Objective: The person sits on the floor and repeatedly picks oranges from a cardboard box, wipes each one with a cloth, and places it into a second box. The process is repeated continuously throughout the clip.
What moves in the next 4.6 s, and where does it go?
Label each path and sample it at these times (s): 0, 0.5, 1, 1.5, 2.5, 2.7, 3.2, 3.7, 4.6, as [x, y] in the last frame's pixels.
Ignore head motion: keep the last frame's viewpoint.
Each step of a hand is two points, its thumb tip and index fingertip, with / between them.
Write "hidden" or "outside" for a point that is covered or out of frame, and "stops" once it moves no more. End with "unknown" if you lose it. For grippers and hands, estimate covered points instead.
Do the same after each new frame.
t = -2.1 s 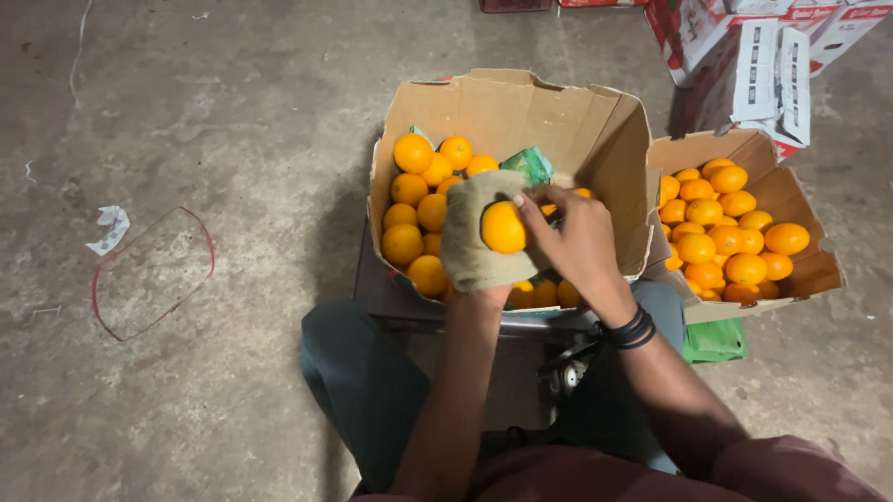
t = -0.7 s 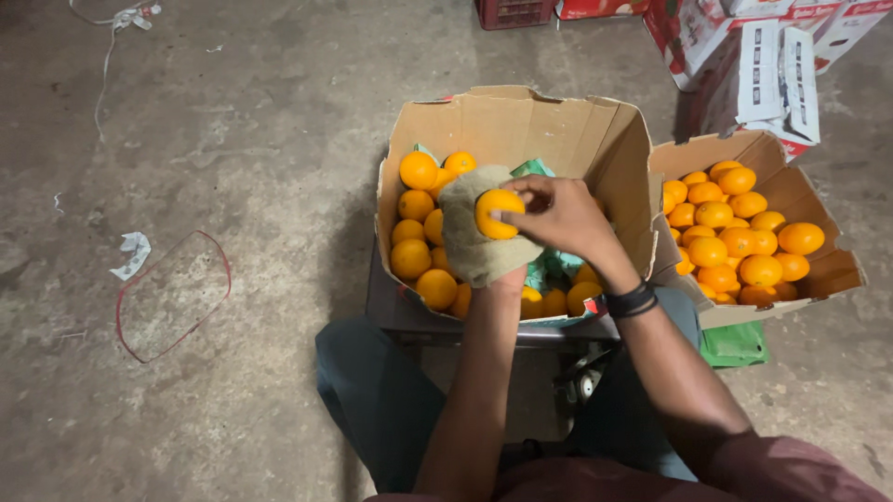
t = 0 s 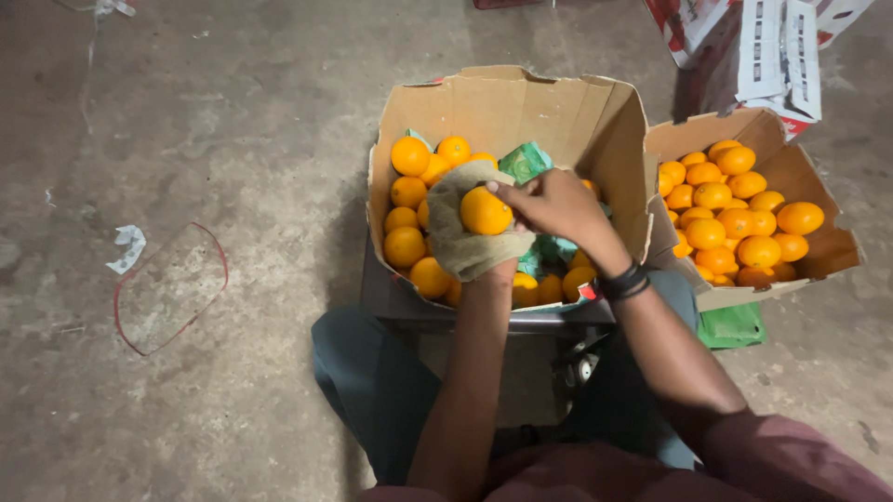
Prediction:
orange: [486, 211] [496, 208] [501, 206] [506, 203] [485, 207] [488, 201] [493, 197] [496, 193] [487, 202]
left hand: [463, 193]/[485, 175] [469, 190]/[498, 176] [465, 196]/[497, 179] [476, 196]/[504, 172] [470, 197]/[492, 169] stops
right hand: [494, 197]/[516, 210] [496, 177]/[510, 204] [500, 205]/[496, 190] [501, 216]/[513, 178] [487, 212]/[485, 179] [488, 228]/[489, 175] [494, 217]/[492, 171] [492, 215]/[490, 165] [496, 216]/[496, 179]

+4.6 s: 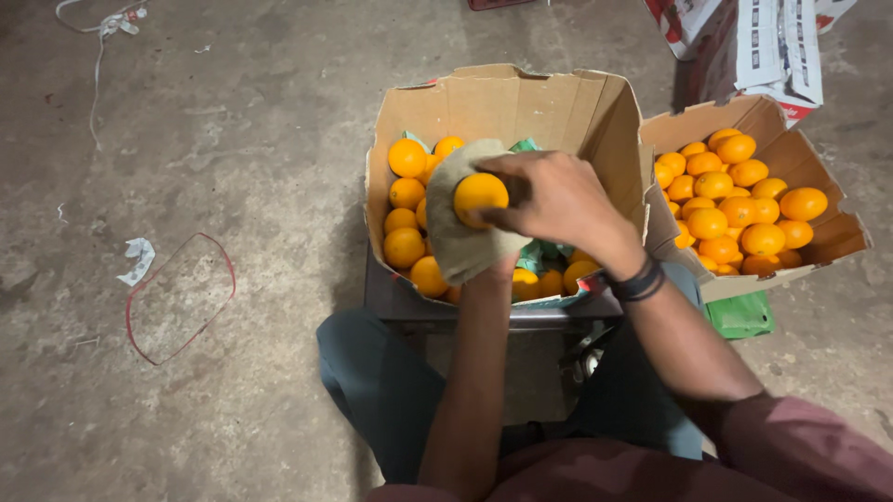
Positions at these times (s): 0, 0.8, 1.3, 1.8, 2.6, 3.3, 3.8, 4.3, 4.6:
orange: [480, 199] [481, 199] [487, 199] [494, 196] [490, 188] [490, 197] [491, 190] [495, 174] [486, 196]
right hand: [488, 213]/[487, 176] [480, 208]/[490, 175] [478, 199]/[497, 185] [491, 189]/[513, 182] [478, 208]/[483, 165] [479, 220]/[478, 170] [484, 213]/[486, 164] [491, 202]/[499, 149] [502, 195]/[496, 161]

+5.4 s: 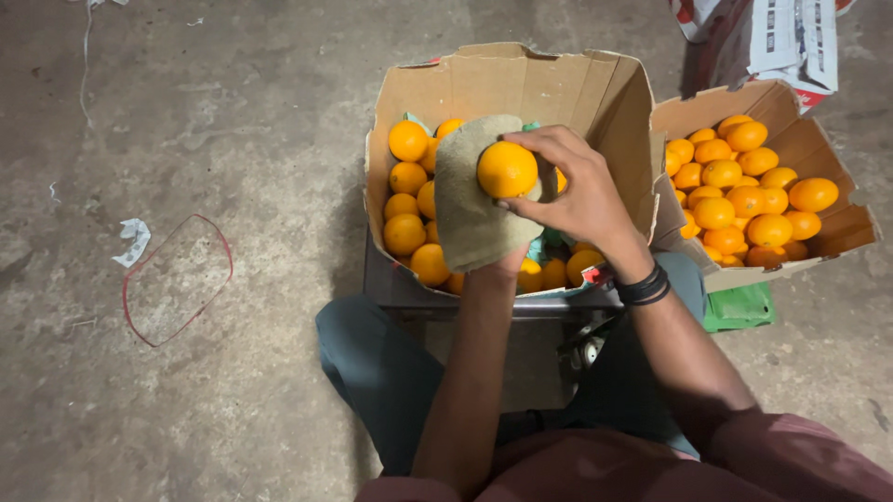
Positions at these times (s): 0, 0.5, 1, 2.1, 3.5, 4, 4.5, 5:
beige wiping cloth: [481, 195] [476, 198] [476, 202] [467, 204] [465, 208] [470, 208] [471, 211] [426, 206]
orange: [507, 170] [499, 172] [498, 181] [487, 191] [493, 180] [496, 183] [688, 153] hidden
left hand: [468, 175]/[495, 145] [469, 177]/[494, 150] [465, 184]/[493, 158] [450, 191]/[476, 160] [447, 189]/[470, 155] [451, 190]/[474, 157] [442, 198]/[456, 165] [395, 203]/[407, 161]
right hand: [509, 202]/[512, 145] [503, 200]/[509, 149] [497, 206]/[500, 153] [482, 217]/[486, 155] [495, 207]/[495, 149] [500, 210]/[503, 150] [668, 180]/[697, 135] [549, 138]/[540, 108]

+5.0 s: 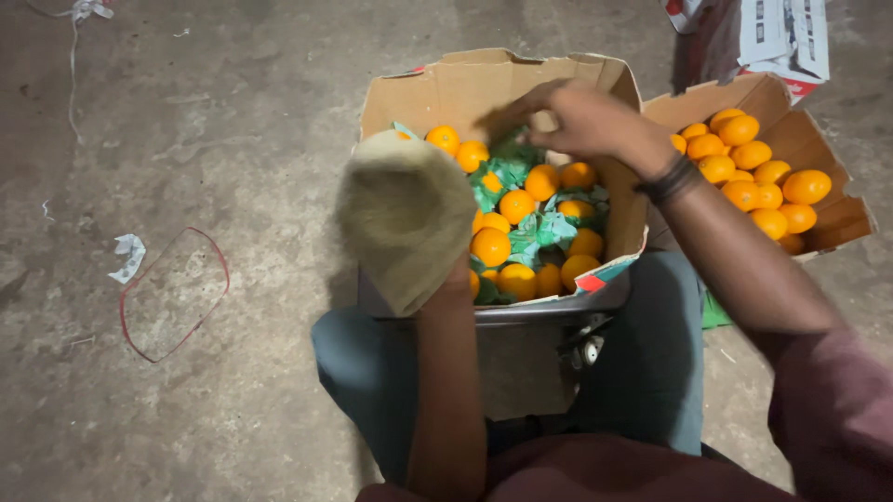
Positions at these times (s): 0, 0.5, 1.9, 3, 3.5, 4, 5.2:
beige wiping cloth: [405, 218] [347, 218] [468, 198] [471, 208] [468, 212] [462, 202] [468, 212]
orange: hidden hidden [488, 182] [487, 200] [488, 198] [483, 184] [483, 196]
left hand: [372, 216]/[384, 172] [313, 225]/[323, 182] [456, 178]/[474, 149] [461, 190]/[484, 171] [453, 197]/[471, 172] [445, 189]/[462, 156] [451, 189]/[473, 162]
right hand: [530, 141]/[520, 111] [435, 236]/[408, 202] [487, 197]/[492, 155] [477, 228]/[482, 176] [485, 219]/[489, 169] [491, 190]/[494, 151] [484, 218]/[480, 174]

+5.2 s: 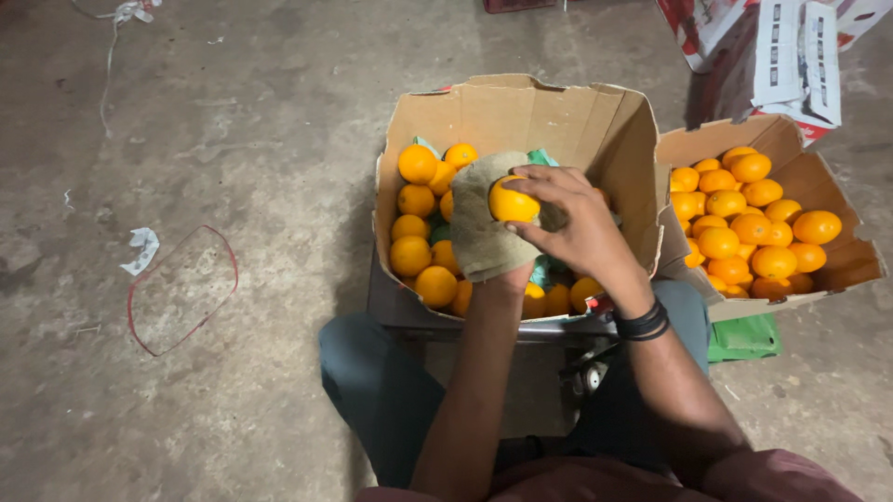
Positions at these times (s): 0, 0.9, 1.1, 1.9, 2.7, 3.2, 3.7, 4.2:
beige wiping cloth: [491, 218] [494, 216] [493, 207] [503, 201] [506, 209] [496, 206] stops
orange: [513, 201] [513, 203] [513, 186] [524, 163] [519, 213] [515, 164] [528, 161] [518, 181]
right hand: [512, 222]/[512, 180] [505, 230]/[510, 177] [512, 220]/[505, 167] [517, 196]/[532, 146] [527, 238]/[521, 171] [512, 204]/[520, 142] [518, 200]/[529, 140] [516, 213]/[518, 152]

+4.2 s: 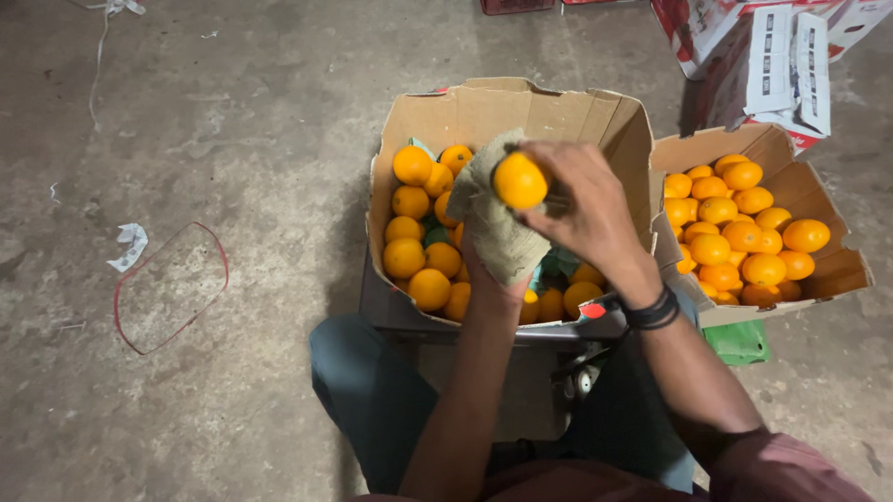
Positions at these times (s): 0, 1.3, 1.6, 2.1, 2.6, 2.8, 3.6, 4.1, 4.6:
orange: [520, 181] [519, 205] [532, 174] [532, 167] [524, 175] [519, 215] [517, 204] [519, 189] [529, 196]
right hand: [518, 214]/[522, 151] [524, 229]/[522, 163] [521, 212]/[527, 153] [522, 208]/[535, 135] [514, 218]/[522, 141] [516, 242]/[511, 165] [516, 222]/[519, 155] [521, 221]/[523, 157] [533, 204]/[522, 158]

